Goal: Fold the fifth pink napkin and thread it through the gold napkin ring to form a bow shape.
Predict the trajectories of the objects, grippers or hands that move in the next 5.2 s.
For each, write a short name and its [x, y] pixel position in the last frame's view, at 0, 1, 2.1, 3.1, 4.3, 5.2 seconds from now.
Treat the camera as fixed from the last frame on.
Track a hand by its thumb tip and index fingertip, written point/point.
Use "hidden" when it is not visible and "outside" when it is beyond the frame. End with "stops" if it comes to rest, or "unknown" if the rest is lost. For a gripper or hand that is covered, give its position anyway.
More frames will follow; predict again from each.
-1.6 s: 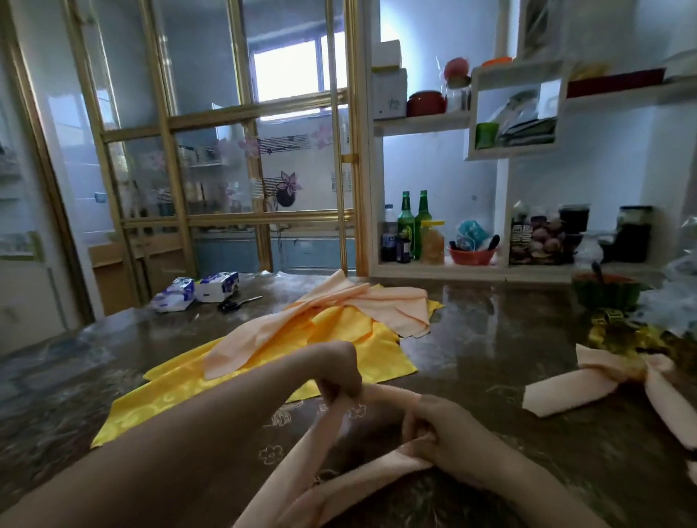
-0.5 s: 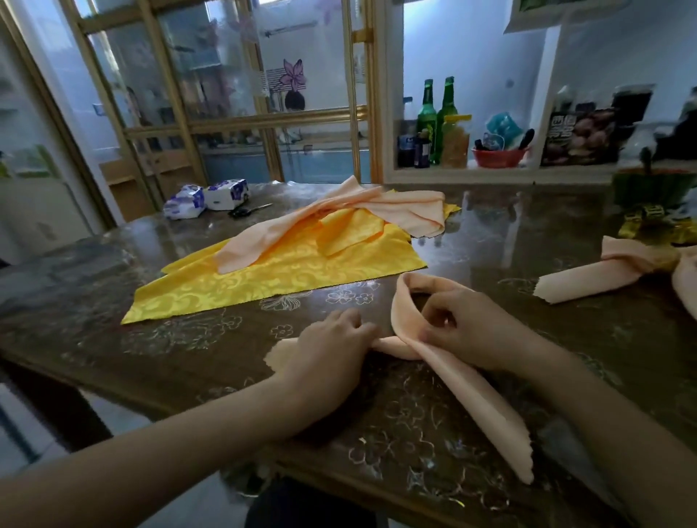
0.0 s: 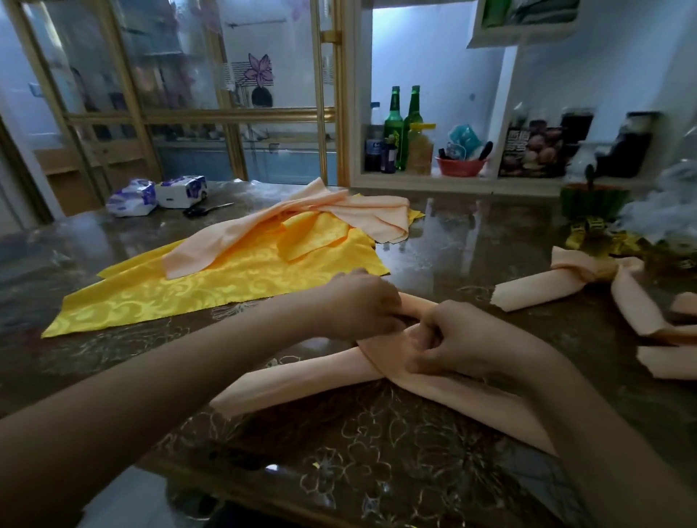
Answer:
pink cloth napkin: [392, 357] [419, 281] [373, 293] [353, 282] [408, 282] [392, 306]
gold napkin ring: hidden hidden [454, 304] [428, 309] [404, 276] [420, 275]
left hand: [402, 318]/[397, 309] [411, 269]/[410, 267] [431, 309]/[444, 306] [427, 308]/[417, 315] [398, 291]/[411, 260] [415, 283]/[422, 240]
right hand: [406, 360]/[409, 354] [554, 225]/[556, 221] [456, 313]/[445, 320] [429, 317]/[422, 308] [444, 277]/[448, 245] [419, 272]/[404, 286]

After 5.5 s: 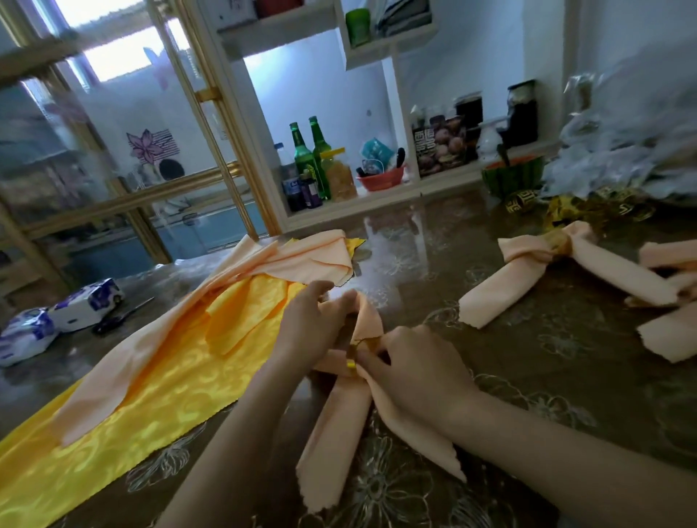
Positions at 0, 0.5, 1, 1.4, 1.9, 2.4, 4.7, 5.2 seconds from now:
pink cloth napkin: [357, 376] [370, 362] [340, 371] [372, 384] [354, 376] [350, 362] [361, 329] [370, 324]
gold napkin ring: [356, 357] [382, 325] [358, 338] [369, 358] [352, 338] [334, 348] hidden [363, 317]
left hand: [352, 289]/[335, 276] [361, 297]/[343, 305] [342, 340]/[339, 345] [354, 363]/[351, 365] [366, 357]/[366, 330] [352, 374]/[340, 334] unknown
right hand: [351, 334]/[365, 360] [381, 309]/[378, 322] [354, 327]/[351, 347] [363, 355]/[364, 368] [355, 341]/[350, 349] [360, 332]/[363, 343] [390, 283]/[375, 293] [391, 286]/[390, 285]

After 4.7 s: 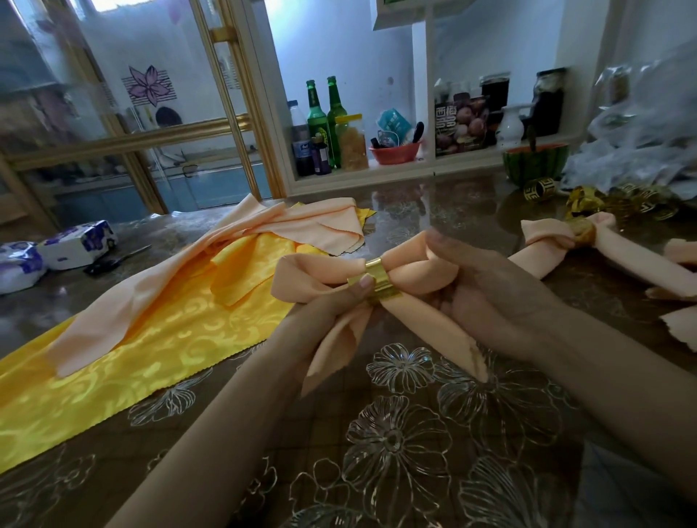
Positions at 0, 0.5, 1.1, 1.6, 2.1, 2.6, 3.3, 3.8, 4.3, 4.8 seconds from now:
pink cloth napkin: [387, 288] [390, 288] [371, 281] [369, 273] [361, 268] [347, 253] [327, 265] [355, 283] [387, 267] [402, 257]
gold napkin ring: hidden [380, 282] [386, 279] [375, 268] [359, 263] [342, 250] [334, 247] [367, 266] [373, 252] [391, 255]
right hand: [426, 243]/[402, 255] [425, 246]/[415, 250] [401, 281]/[397, 276] [407, 266]/[399, 278] [402, 274]/[389, 272] [410, 279]/[419, 273] [356, 301]/[369, 306] [396, 276]/[394, 299] [462, 332]/[456, 322] [419, 234]/[403, 265]

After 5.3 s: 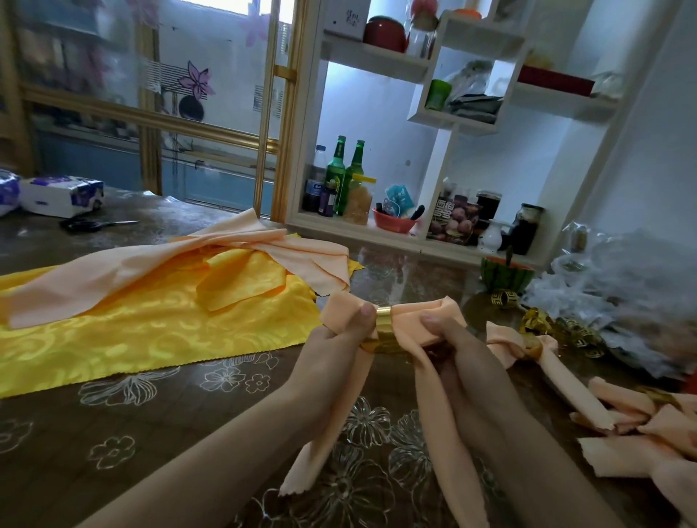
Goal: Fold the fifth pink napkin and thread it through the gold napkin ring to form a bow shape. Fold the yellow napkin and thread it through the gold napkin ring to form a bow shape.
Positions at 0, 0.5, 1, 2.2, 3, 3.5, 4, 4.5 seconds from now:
pink cloth napkin: [401, 332] [396, 331] [401, 325] [450, 334] [500, 368] [528, 386] stops
gold napkin ring: [382, 329] [385, 329] [407, 342] [438, 325] [505, 358] [545, 378] [536, 376] [536, 376]
yellow patterned napkin: [136, 335] [136, 335] [136, 335] [136, 335] [136, 335] [136, 335] [103, 342] [111, 407]
left hand: [374, 303]/[382, 336] [374, 311]/[375, 340] [384, 313]/[395, 330] [428, 312]/[424, 337] unknown
right hand: [416, 320]/[407, 326] [391, 315]/[375, 326] [415, 310]/[395, 317] [469, 311]/[450, 327] unknown

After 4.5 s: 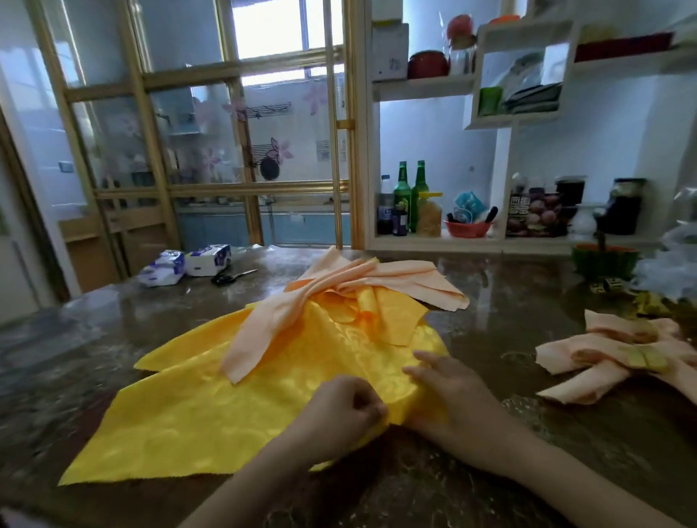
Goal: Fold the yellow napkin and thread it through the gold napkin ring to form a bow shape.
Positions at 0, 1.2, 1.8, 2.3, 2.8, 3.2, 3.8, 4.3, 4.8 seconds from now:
yellow patterned napkin: [272, 408] [327, 427] [369, 486] [363, 463] [377, 429] [372, 400] [371, 433] [370, 423] [375, 413]
left hand: [386, 403]/[384, 417] [270, 431]/[276, 423] [207, 474]/[231, 482] [280, 421]/[265, 413] [353, 353]/[349, 352] [355, 321]/[351, 293] [394, 444]/[379, 396] [404, 517]/[392, 453] [285, 471]/[332, 445]
right hand: [403, 412]/[393, 363] [444, 522]/[391, 399] [500, 504]/[478, 503] [417, 425]/[436, 411] [438, 405]/[435, 370] [405, 404]/[403, 359] [404, 425]/[397, 390] [411, 397]/[402, 374] [472, 451]/[428, 428]

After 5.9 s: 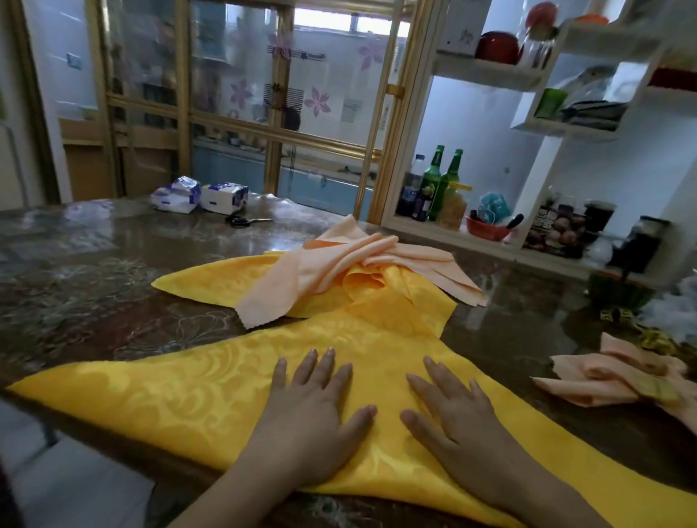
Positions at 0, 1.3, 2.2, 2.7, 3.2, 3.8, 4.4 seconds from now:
yellow patterned napkin: [376, 408] [393, 409] [354, 394] [382, 388] [393, 395] [398, 392] [401, 407]
left hand: [372, 401]/[351, 351] [383, 421]/[365, 371] [267, 347]/[271, 342] [300, 337]/[294, 326] [384, 326]/[365, 308] [391, 307]/[384, 306] [395, 323]/[405, 329]
right hand: [412, 414]/[394, 363] [388, 414]/[391, 373] [442, 386]/[461, 352] [468, 398]/[468, 368] [438, 355]/[435, 336] [438, 341]/[433, 315] [439, 336]/[430, 339]

